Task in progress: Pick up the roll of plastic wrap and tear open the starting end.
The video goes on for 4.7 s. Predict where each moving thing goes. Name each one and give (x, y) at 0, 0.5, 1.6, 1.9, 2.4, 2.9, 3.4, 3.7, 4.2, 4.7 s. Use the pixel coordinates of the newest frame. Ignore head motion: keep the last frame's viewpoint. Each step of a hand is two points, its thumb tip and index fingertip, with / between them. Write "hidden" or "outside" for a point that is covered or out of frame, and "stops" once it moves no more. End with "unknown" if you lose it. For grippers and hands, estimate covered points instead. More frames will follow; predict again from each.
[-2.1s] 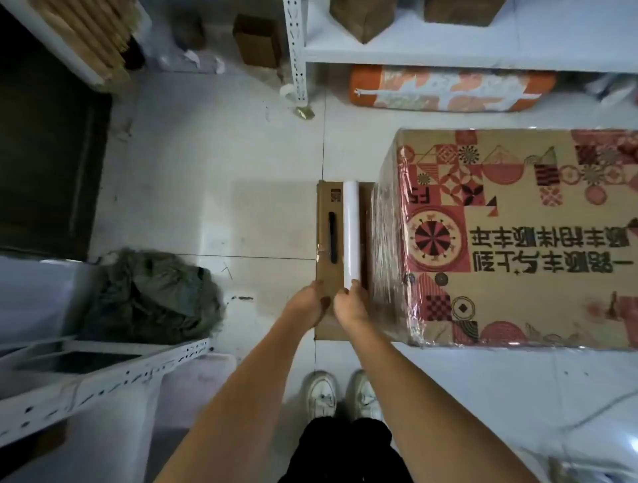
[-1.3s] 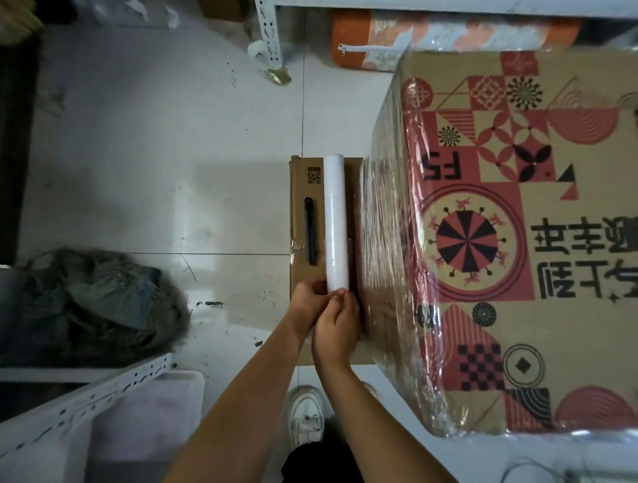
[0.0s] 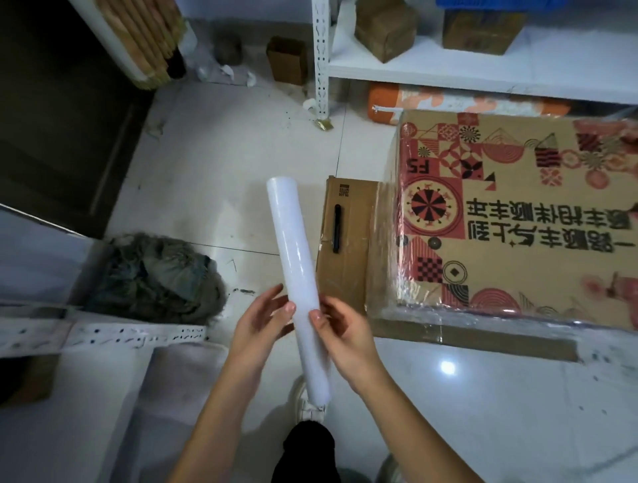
white roll of plastic wrap: (301, 287) (342, 347) (435, 390) (442, 394) (451, 383) (453, 385) (450, 405) (456, 402) (446, 397) (461, 363)
left hand: (299, 304)/(288, 288) (348, 363)/(339, 335) (459, 463)/(441, 415) (453, 450)/(451, 427) (454, 411)/(454, 420) (460, 439)/(455, 412) (456, 433)/(450, 435) (457, 442)/(451, 413) (455, 405)/(455, 411) (482, 415)/(478, 388)
right hand: (308, 311)/(309, 297) (359, 377)/(359, 359) (436, 481)/(424, 416) (439, 479)/(435, 423) (433, 470)/(449, 407) (428, 418)/(444, 395) (455, 459)/(455, 425) (476, 439)/(464, 428) (460, 439)/(443, 411) (490, 393)/(452, 371)

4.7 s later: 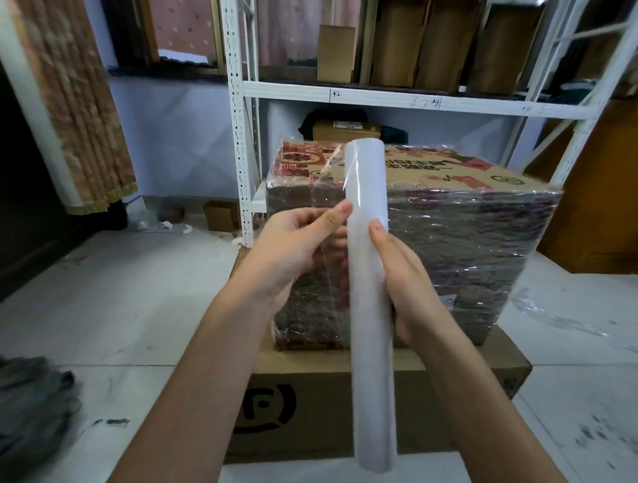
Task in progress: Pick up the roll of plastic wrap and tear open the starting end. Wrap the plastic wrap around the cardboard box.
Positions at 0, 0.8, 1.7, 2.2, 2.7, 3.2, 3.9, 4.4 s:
white roll of plastic wrap: (369, 299) (353, 298) (338, 293) (328, 289) (328, 295) (311, 280) (303, 268) (290, 266)
left hand: (353, 208)/(354, 219) (301, 220)/(311, 221) (332, 206)/(316, 194) (323, 196)/(308, 170) (297, 201)/(291, 195) (269, 186)/(268, 193) (255, 187)/(258, 184) (266, 179)/(267, 186)
right hand: (366, 219)/(336, 243) (359, 228)/(340, 229) (334, 239)/(329, 238) (323, 237)/(319, 240) (318, 240)/(317, 245) (300, 244)/(313, 239) (280, 231)/(306, 236) (282, 223)/(302, 238)

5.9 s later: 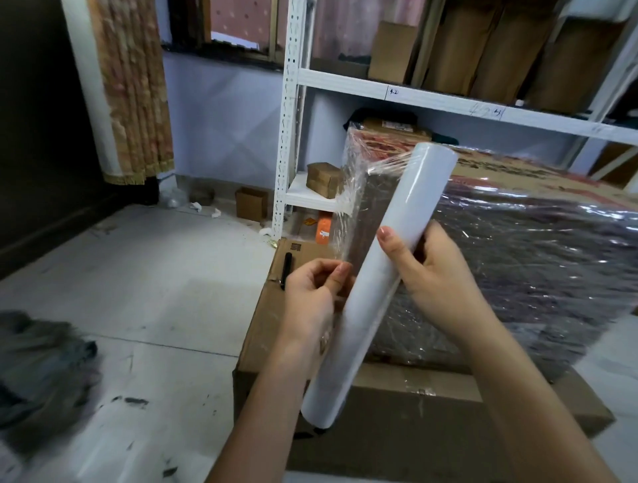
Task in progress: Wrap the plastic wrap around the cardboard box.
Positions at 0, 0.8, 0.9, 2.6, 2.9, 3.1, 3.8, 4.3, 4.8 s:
white roll of plastic wrap: (377, 284) (385, 293) (386, 295) (393, 297) (391, 298) (388, 293) (391, 294) (402, 291) (401, 297)
left hand: (346, 264)/(353, 265) (349, 262)/(356, 264) (349, 267)/(357, 270) (385, 385)/(406, 417) (386, 374)/(398, 388) unknown
right hand: (386, 230)/(386, 222) (339, 305)/(379, 270) (344, 313)/(371, 281) (355, 300)/(380, 267) (355, 300)/(382, 266) (351, 294)/(375, 266) (355, 301)/(378, 273) (364, 311)/(388, 278) (365, 313)/(389, 273)

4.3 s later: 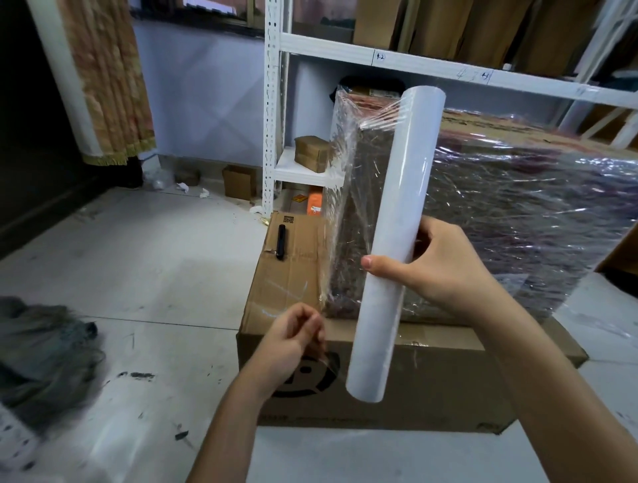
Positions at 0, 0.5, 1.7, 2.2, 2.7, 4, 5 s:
white roll of plastic wrap: (395, 241) (394, 247) (404, 232) (414, 223) (413, 225) (410, 235) (410, 235)
left hand: (320, 322)/(323, 331) (324, 251)/(342, 257) (327, 215)/(332, 228) (322, 209)/(334, 228) (311, 244)/(327, 267) (344, 270)/(323, 249) (404, 131)/(413, 105)
right hand: (360, 260)/(381, 230) (361, 263)/(381, 226) (373, 234)/(402, 224) (374, 229)/(418, 225) (378, 226)/(421, 226) (378, 227)/(419, 234) (376, 230)/(421, 238)

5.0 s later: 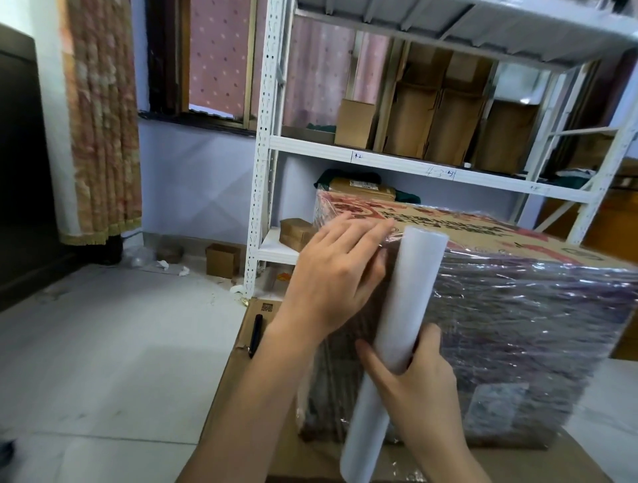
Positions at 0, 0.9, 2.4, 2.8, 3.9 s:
white roll of plastic wrap: (394, 349) (388, 352) (430, 363) (450, 371) (485, 366)
left hand: (379, 241)/(386, 216) (318, 394)/(297, 365) (340, 303)/(323, 264) (357, 310)/(354, 270) (411, 371)/(426, 324)
right hand: (356, 341)/(407, 352) (348, 345)/(385, 334) (394, 367)/(417, 341) (416, 351)/(431, 353) (442, 361)/(471, 350)

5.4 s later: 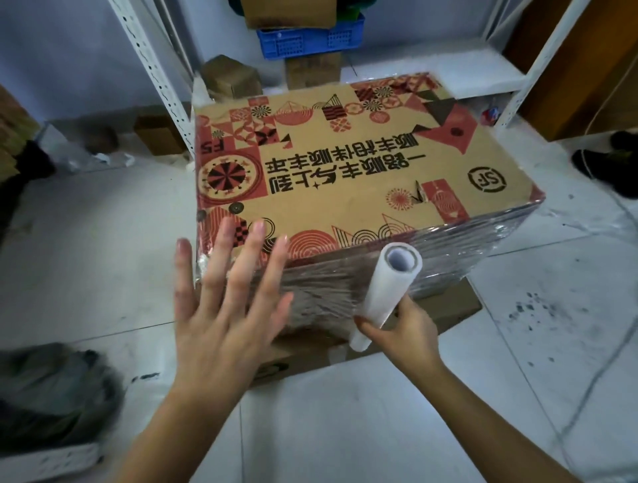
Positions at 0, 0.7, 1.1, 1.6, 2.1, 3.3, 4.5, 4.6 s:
white roll of plastic wrap: (383, 297) (394, 286) (383, 227) (369, 137) (359, 110) (404, 83) (444, 100) (444, 100)
red-patterned cardboard box: (354, 199) (355, 177) (357, 154) (347, 118) (329, 87) (332, 82) (326, 119) (325, 119)
left hand: (283, 281)/(274, 230) (274, 256)/(271, 205) (260, 152)/(253, 114) (251, 54)/(240, 38) (307, 98)/(292, 55) (302, 90)/(288, 45) (385, 159)/(381, 111) (384, 162)/(382, 109)
right hand: (352, 318)/(380, 290) (361, 307)/(412, 255) (353, 248)/(382, 220) (338, 137)/(356, 119) (325, 97)/(343, 106) (390, 107)/(395, 82) (409, 116)/(445, 101) (411, 117)/(445, 101)

